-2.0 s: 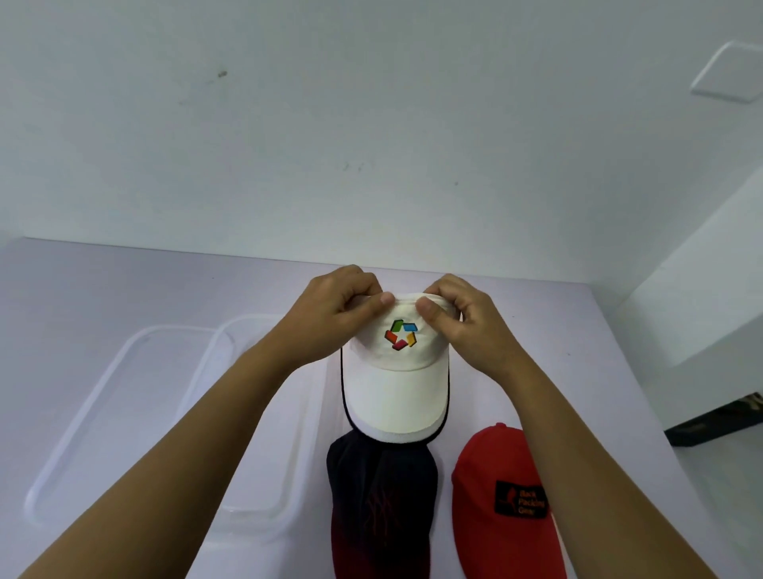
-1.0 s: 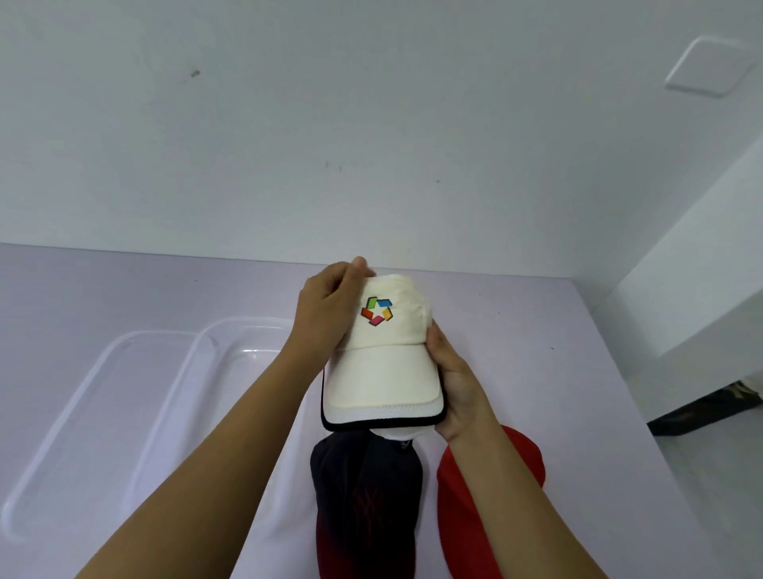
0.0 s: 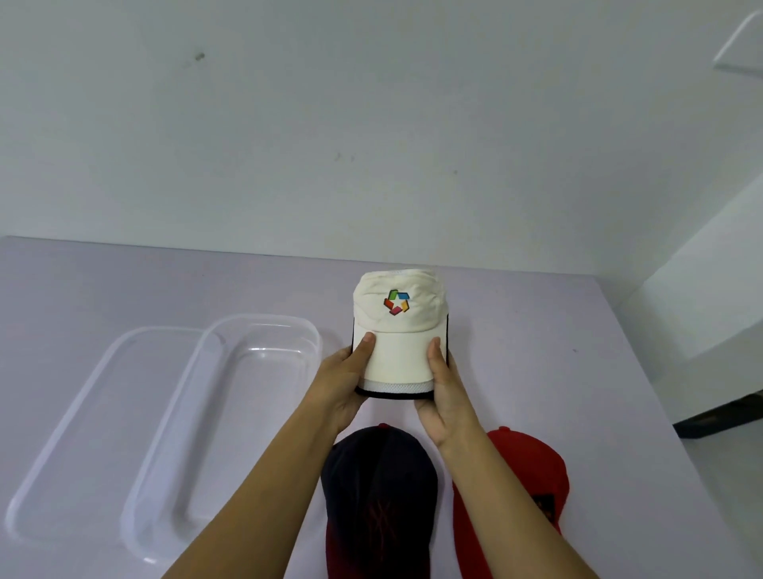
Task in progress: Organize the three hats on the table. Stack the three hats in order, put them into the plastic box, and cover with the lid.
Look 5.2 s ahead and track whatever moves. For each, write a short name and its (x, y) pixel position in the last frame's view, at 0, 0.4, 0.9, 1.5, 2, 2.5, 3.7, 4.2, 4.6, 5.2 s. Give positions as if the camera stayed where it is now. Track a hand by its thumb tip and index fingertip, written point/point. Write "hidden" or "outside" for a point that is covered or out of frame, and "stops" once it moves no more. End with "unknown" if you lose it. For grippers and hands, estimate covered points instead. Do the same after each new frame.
white cap with colorful star logo: (399, 333) (395, 355) (391, 366) (392, 369) (389, 366) stops
navy cap with maroon brim: (379, 504) (379, 504) (379, 504) (379, 504) (379, 504) (379, 504) (374, 525) (383, 526) (324, 489) (233, 435)
left hand: (376, 336)/(382, 345) (395, 359)/(368, 364) (384, 366)/(354, 343) (371, 320)/(372, 325) (371, 315)/(364, 316) (374, 383)/(368, 359) (342, 431)/(348, 447) (338, 418)/(348, 429) (239, 406)/(263, 407) (157, 425)/(166, 409)
right hand: (430, 336)/(420, 325) (409, 359)/(407, 360) (413, 367)/(436, 362) (403, 330)/(409, 325) (398, 326)/(410, 319) (419, 388)/(418, 371) (376, 454)/(387, 450) (387, 490)/(380, 438) (350, 435)/(337, 399) (235, 386)/(240, 376)

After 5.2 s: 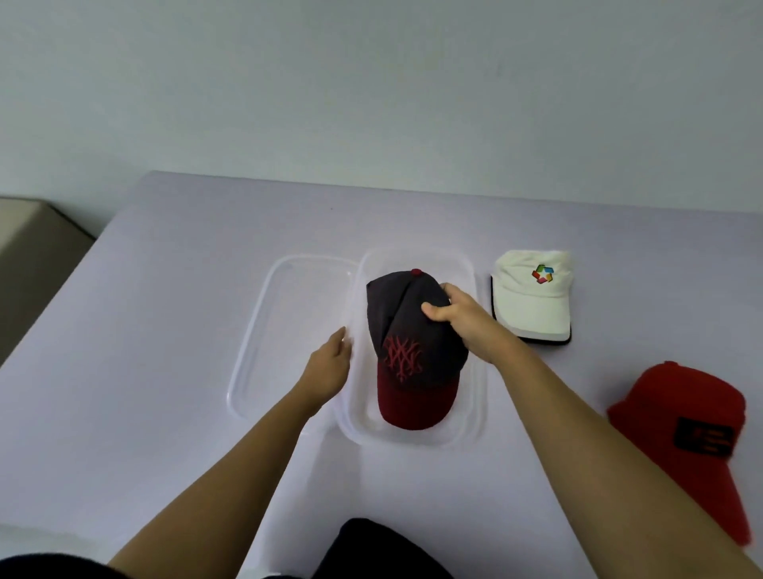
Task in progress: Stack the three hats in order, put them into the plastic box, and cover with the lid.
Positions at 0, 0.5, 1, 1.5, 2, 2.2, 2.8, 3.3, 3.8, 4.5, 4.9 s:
navy cap with maroon brim: (414, 350) (406, 370) (407, 368) (407, 368) (407, 368) (407, 368) (407, 368) (405, 372) (403, 380) stops
red cap with black patch: (685, 442) (685, 442) (685, 442) (685, 442) (692, 457) (708, 438) (463, 246) (396, 206) (417, 275) (419, 291) (427, 286)
left hand: (348, 336)/(343, 325) (347, 338)/(342, 325) (476, 290)/(461, 258) (678, 388)/(619, 365) (693, 430)/(680, 413) (698, 412)/(691, 398) (454, 225)/(457, 218) (394, 199)/(403, 188) (411, 276)/(415, 276) (409, 316)/(418, 323) (405, 291)/(401, 281)
right hand: (419, 306)/(419, 298) (424, 322)/(434, 309) (518, 296)/(513, 268) (728, 400)/(759, 379) (703, 454)/(708, 402) (713, 432)/(715, 375) (470, 301)/(511, 258) (404, 361)/(421, 317) (417, 368)/(416, 321) (426, 363)/(442, 334) (432, 349)/(463, 308)

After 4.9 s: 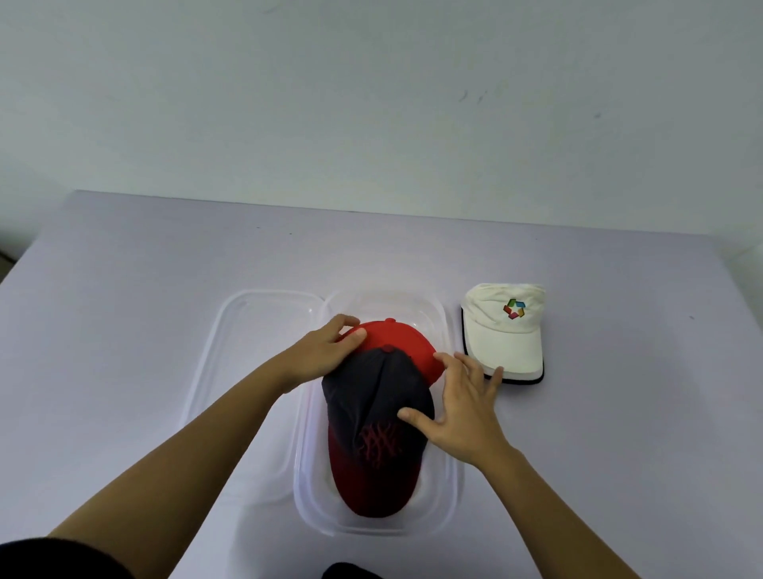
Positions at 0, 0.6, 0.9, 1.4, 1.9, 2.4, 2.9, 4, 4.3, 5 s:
white cap with colorful star logo: (504, 332) (504, 332) (504, 332) (504, 342) (513, 319) (428, 255) (393, 244) (410, 313) (411, 314) (396, 310)
red cap with black patch: (393, 340) (381, 338) (420, 333) (420, 333) (420, 333) (420, 333) (367, 342) (364, 367) (363, 357) (382, 342)
left hand: (370, 341)/(366, 325) (370, 360)/(359, 322) (423, 306)/(403, 266) (531, 320)/(512, 302) (532, 302)/(518, 304) (437, 236)/(423, 237) (396, 224)/(387, 233) (408, 320)/(387, 322) (398, 328)/(386, 333) (382, 319)/(372, 323)
right hand: (400, 409)/(433, 353) (412, 395)/(432, 341) (467, 358)/(490, 316) (503, 362)/(532, 326) (512, 361)/(558, 330) (389, 375)/(428, 322) (373, 396)/(402, 322) (372, 417)/(388, 339) (373, 417)/(386, 339) (419, 317)/(426, 309)

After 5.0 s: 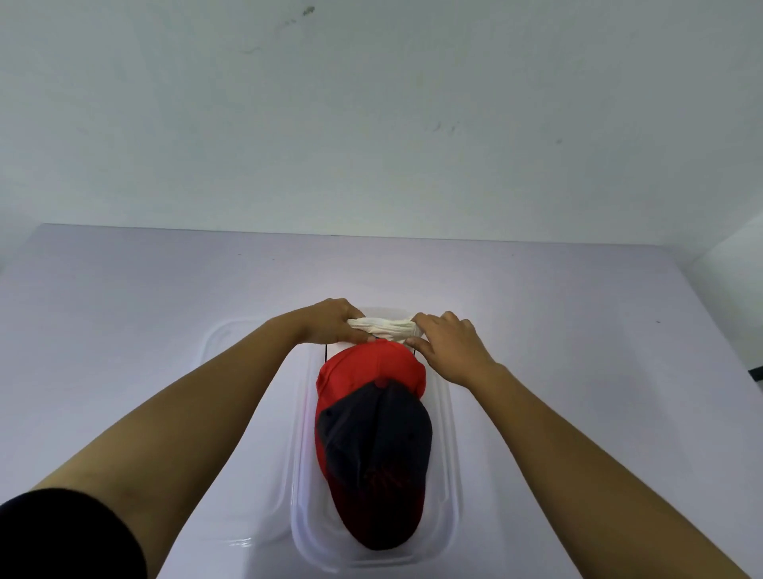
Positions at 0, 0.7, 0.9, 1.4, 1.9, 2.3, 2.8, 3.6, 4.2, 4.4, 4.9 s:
clear plastic lid: (236, 432) (236, 432) (236, 432) (236, 432) (236, 432) (236, 432) (236, 432) (237, 429) (322, 367) (374, 435) (374, 431)
left hand: (372, 341)/(362, 346) (349, 325)/(339, 327) (353, 313)/(346, 309) (361, 354)/(351, 345) (376, 437)/(354, 383) (360, 428)/(338, 376) (345, 433)/(331, 390) (200, 436)/(156, 439) (264, 383)/(234, 309) (315, 402)/(292, 376) (323, 394)/(304, 361)
right hand: (408, 336)/(414, 328) (401, 335)/(409, 328) (406, 322)/(406, 315) (403, 315)/(399, 314) (381, 495)/(388, 382) (369, 459)/(403, 383) (367, 455)/(387, 389) (369, 453)/(386, 386) (414, 354)/(441, 329) (432, 395)/(449, 378) (435, 395)/(442, 385)

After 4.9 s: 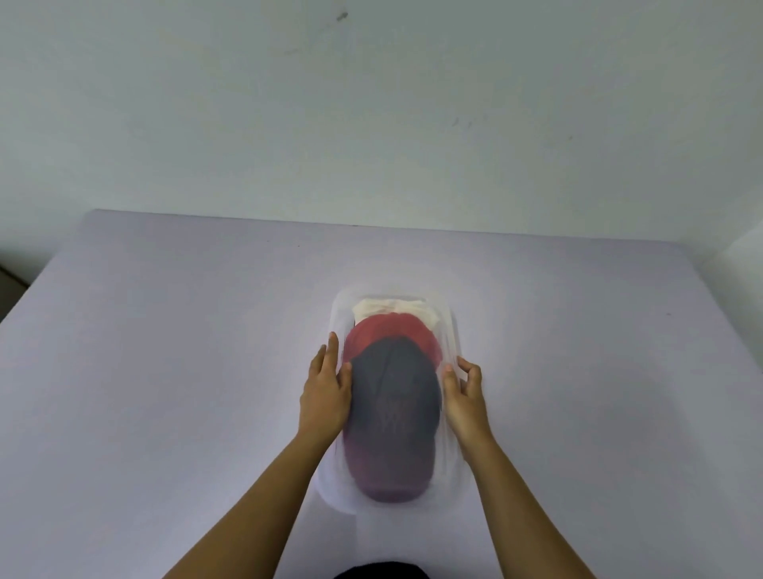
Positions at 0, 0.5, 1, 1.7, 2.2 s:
white cap with colorful star logo: (396, 308) (396, 308) (396, 308) (404, 217) (408, 205)
navy cap with maroon brim: (392, 415) (392, 415) (392, 415) (398, 297) (401, 283)
red cap with black patch: (392, 330) (392, 330) (392, 330) (401, 234) (404, 221)
clear plastic box: (391, 400) (391, 400) (391, 400) (401, 288) (403, 273)
clear plastic lid: (391, 398) (390, 396) (389, 394) (400, 281) (403, 268)
left hand: (346, 360)/(329, 332) (343, 358)/(331, 329) (337, 373)/(305, 349) (367, 323)/(347, 316) (375, 305)/(346, 299)
right hand: (449, 365)/(455, 359) (446, 364)/(453, 362) (468, 379)/(484, 375) (431, 326)/(450, 317) (431, 308)/(453, 299)

